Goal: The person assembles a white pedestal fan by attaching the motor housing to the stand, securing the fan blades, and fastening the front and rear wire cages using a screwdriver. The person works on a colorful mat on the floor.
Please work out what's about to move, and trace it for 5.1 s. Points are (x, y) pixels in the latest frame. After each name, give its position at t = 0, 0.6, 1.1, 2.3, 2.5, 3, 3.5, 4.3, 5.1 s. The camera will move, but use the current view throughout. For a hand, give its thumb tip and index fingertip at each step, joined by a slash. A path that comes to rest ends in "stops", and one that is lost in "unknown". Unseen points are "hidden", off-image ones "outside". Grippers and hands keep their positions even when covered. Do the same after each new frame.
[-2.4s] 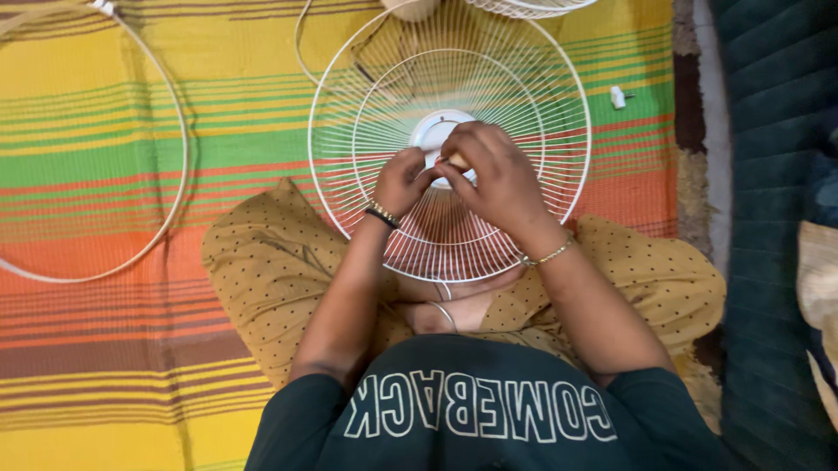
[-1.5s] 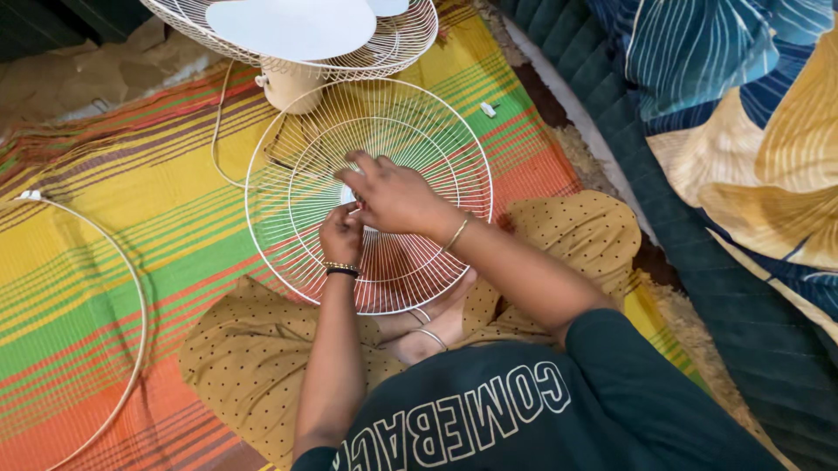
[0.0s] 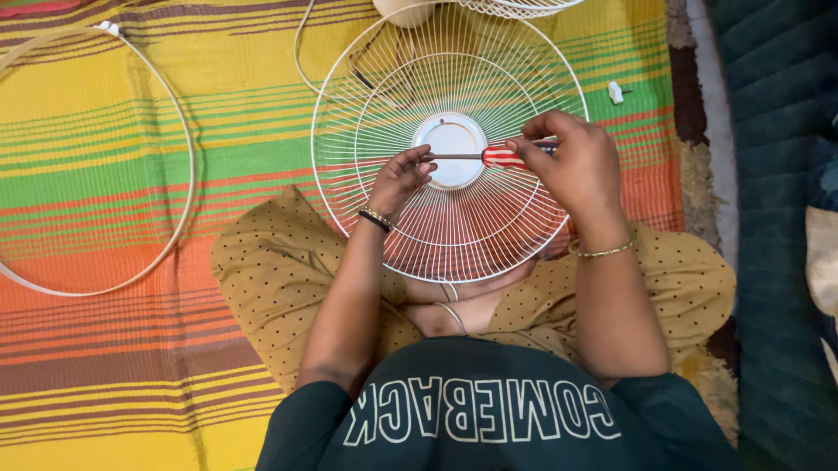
red and white screwdriver: (500, 156) (504, 105) (481, 105) (469, 108) (466, 111) (464, 111) (466, 110) (430, 125) (420, 100)
left hand: (426, 168)/(426, 151) (403, 167)/(409, 152) (409, 160)/(417, 152) (414, 163)/(418, 156) (414, 164)/(418, 157) (413, 164)/(417, 157) (414, 163)/(417, 156) (421, 145)/(413, 124) (434, 118)/(414, 101)
right hand: (511, 144)/(531, 135) (507, 109)/(529, 86) (491, 106)/(500, 94) (477, 112)/(483, 104) (473, 115)/(479, 108) (474, 116)/(478, 108) (475, 113)/(480, 106) (430, 133)/(410, 101) (420, 124)/(433, 75)

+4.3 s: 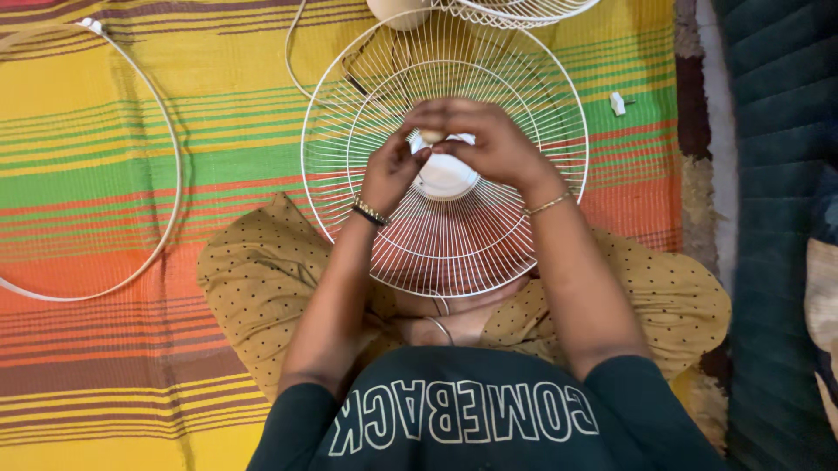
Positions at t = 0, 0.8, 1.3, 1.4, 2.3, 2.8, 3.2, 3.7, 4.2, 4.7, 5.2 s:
red and white screwdriver: (432, 136) (423, 109) (438, 109) (439, 107) (420, 88) (407, 81) (409, 71) (434, 94) (429, 120) (453, 98) (490, 89)
left hand: (421, 153)/(414, 130) (436, 126)/(415, 108) (439, 130)/(420, 112) (442, 136)/(423, 108) (441, 117)/(406, 104) (437, 109)/(405, 98) (442, 103)/(408, 94) (454, 113)/(423, 105) (438, 132)/(428, 123) (440, 117)/(431, 98) (424, 134)/(419, 123)
right hand: (432, 149)/(412, 116) (422, 138)/(436, 88) (420, 128)/(446, 90) (429, 127)/(439, 92) (462, 322)/(461, 258) (529, 268)/(551, 202) (520, 212)/(552, 153) (448, 148)/(486, 87) (440, 146)/(429, 99) (438, 91)/(466, 59) (493, 64)/(522, 43)

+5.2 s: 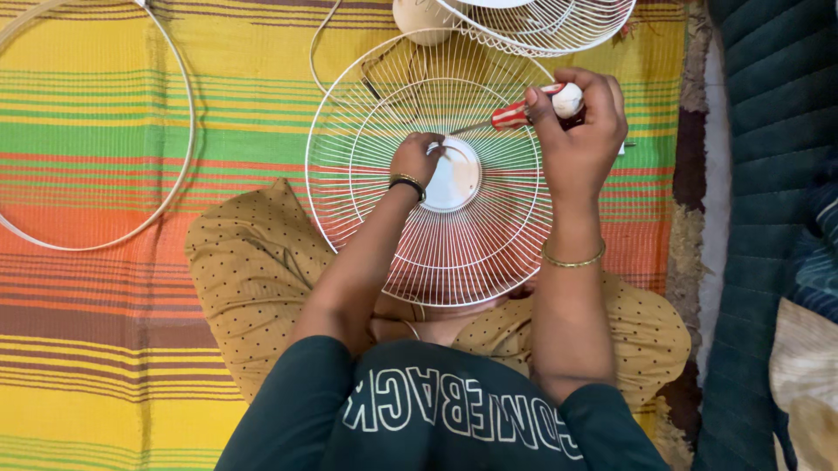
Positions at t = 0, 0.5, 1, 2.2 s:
red and white screwdriver: (521, 113) (522, 122) (506, 144) (729, 150)
left hand: (443, 150)/(440, 139) (403, 122)/(404, 129) (251, 103)/(250, 116) (322, 112)/(327, 118)
right hand: (528, 90)/(558, 76) (528, 100)/(558, 85) (500, 136)/(523, 122) (759, 162)/(765, 163)

